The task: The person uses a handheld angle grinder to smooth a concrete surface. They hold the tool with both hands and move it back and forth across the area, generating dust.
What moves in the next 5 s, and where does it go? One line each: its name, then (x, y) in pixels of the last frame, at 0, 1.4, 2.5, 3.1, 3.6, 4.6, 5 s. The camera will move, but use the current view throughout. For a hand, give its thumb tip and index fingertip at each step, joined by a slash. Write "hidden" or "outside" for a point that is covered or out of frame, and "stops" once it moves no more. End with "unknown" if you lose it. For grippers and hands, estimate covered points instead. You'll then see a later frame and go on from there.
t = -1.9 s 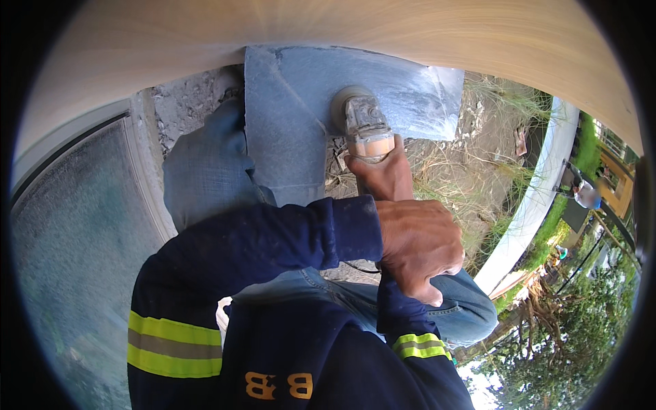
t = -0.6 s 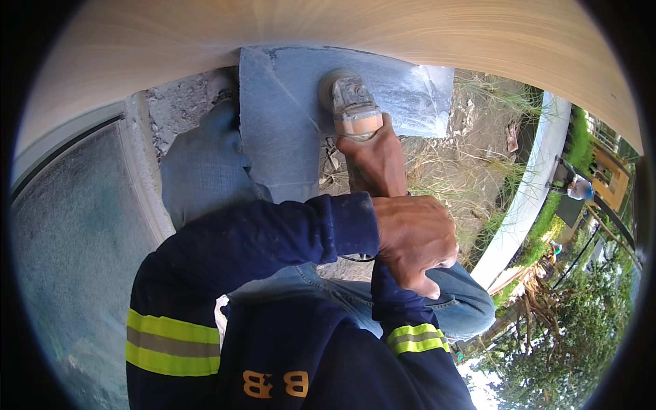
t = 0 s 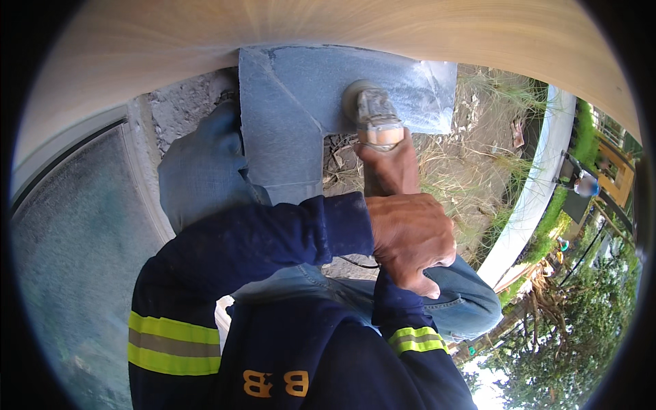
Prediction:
dusty orange angle grinder: (380, 133) (390, 137) (364, 128) (375, 127) (342, 128) (411, 145) (345, 125)
left hand: (426, 290)/(418, 256) (422, 297)/(420, 265) (429, 298)/(426, 264) (426, 303)/(423, 268) (426, 299)/(422, 264) (424, 302)/(421, 271) (427, 296)/(422, 262)
right hand: (361, 145)/(384, 131) (372, 148)/(393, 137) (349, 145)/(375, 129) (355, 146)/(380, 130) (329, 151)/(356, 128) (392, 152)/(408, 143) (334, 147)/(358, 124)

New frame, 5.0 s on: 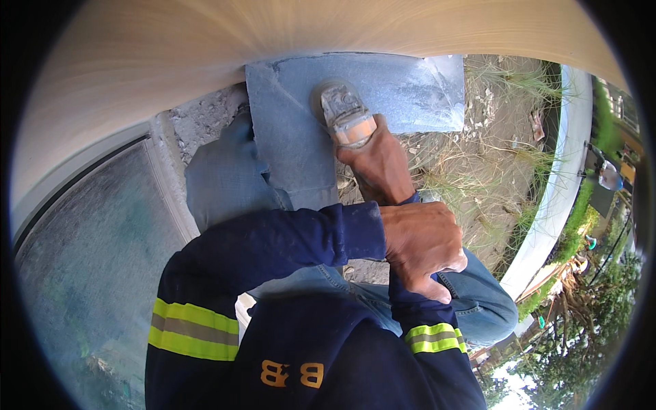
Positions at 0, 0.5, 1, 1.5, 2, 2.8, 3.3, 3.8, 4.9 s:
dusty orange angle grinder: (354, 130) (403, 113) (421, 111) (365, 118) (454, 127) (453, 119) (442, 111) (432, 110) (433, 112)
left hand: (437, 297)/(433, 263) (437, 307)/(432, 271) (438, 305)/(431, 268) (434, 292)/(429, 258) (437, 299)/(432, 266) (444, 295)/(437, 262) (445, 293)/(443, 261) (447, 288)/(443, 256) (447, 297)/(444, 262)
right hand: (345, 152)/(368, 128) (386, 128)/(403, 113) (404, 123)/(421, 110) (356, 140)/(380, 121) (436, 133)/(447, 125) (433, 125)/(443, 119) (424, 117)/(434, 111) (416, 118)/(426, 109) (415, 123)/(428, 112)

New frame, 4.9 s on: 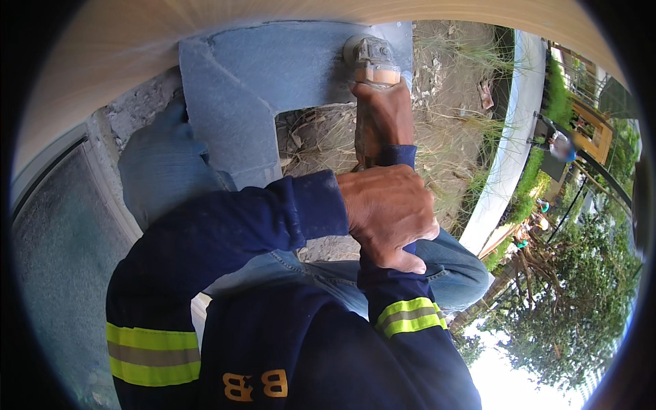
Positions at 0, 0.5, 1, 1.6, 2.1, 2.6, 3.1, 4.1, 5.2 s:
dusty orange angle grinder: (377, 78) (369, 73) (358, 72) (335, 84) (395, 81) (355, 81) (335, 78) (360, 83) (383, 83)
left hand: (415, 267)/(404, 231) (413, 265)/(402, 229) (417, 266)/(407, 230) (408, 263)/(399, 229) (407, 264)/(391, 226) (408, 263)/(393, 228) (407, 253)/(393, 221) (411, 267)/(397, 231) (412, 263)/(398, 228)
right hand: (358, 89)/(372, 78) (353, 85)/(368, 73) (346, 90)/(359, 77) (321, 108)/(353, 90) (376, 89)/(382, 79) (336, 95)/(356, 79) (317, 94)/(341, 80) (343, 94)/(357, 84) (366, 90)/(381, 81)

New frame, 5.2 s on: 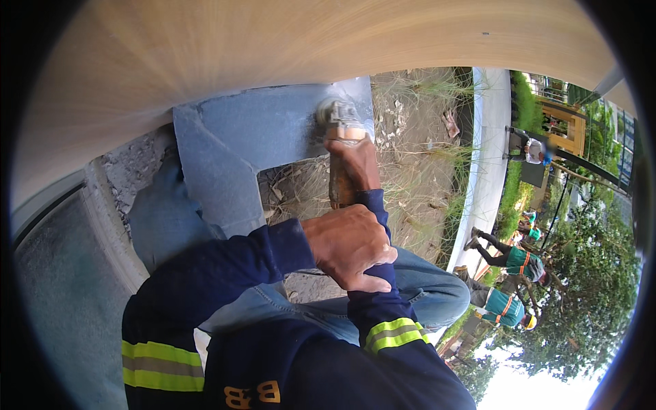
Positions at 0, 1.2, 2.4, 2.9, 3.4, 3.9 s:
dusty orange angle grinder: (345, 134) (351, 138) (319, 142) (357, 134) (370, 140) (329, 147)
right hand: (330, 144)/(344, 132) (335, 146)/(343, 138) (305, 156)/(321, 143) (342, 142)/(348, 136) (355, 146)/(361, 141) (314, 159)/(329, 145)

